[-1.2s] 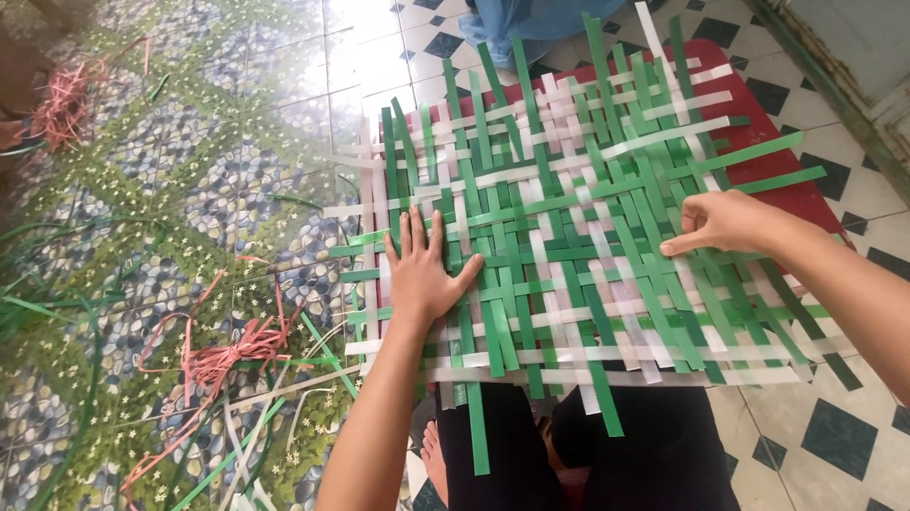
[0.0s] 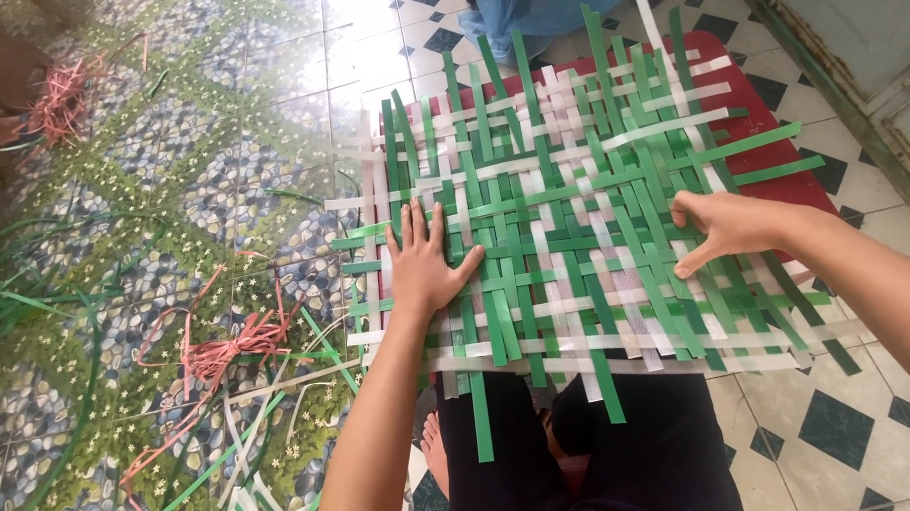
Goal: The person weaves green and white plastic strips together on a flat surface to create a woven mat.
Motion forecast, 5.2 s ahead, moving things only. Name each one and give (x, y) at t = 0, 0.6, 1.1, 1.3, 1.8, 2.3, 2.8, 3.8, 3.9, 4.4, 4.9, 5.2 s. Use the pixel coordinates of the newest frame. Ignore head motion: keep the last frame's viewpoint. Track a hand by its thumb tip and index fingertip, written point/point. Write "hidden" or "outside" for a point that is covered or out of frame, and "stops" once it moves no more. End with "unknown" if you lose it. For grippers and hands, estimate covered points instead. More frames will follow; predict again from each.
right hand: (685, 280)/(686, 230) (621, 432)/(646, 469) (629, 414)/(623, 446) (628, 414)/(622, 445) (629, 414)/(623, 443) (625, 414)/(615, 440) (620, 416)/(611, 439) (622, 413)/(592, 404) (619, 414)/(593, 403) (628, 411)/(593, 399) (636, 403)/(610, 388) (630, 389)/(610, 367)

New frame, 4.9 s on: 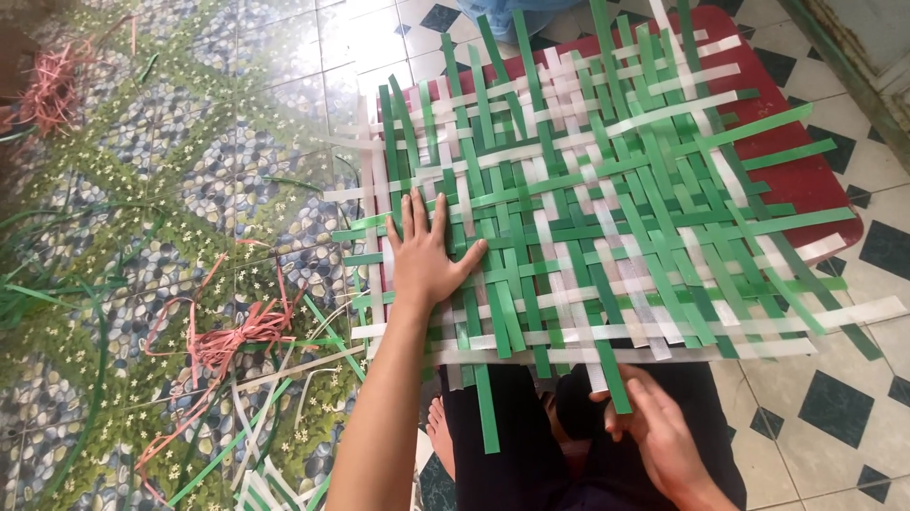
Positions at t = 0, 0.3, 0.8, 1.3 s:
right hand: (637, 385)/(610, 371) (631, 372)/(611, 350) (638, 367)/(615, 361) (645, 363)/(623, 366)

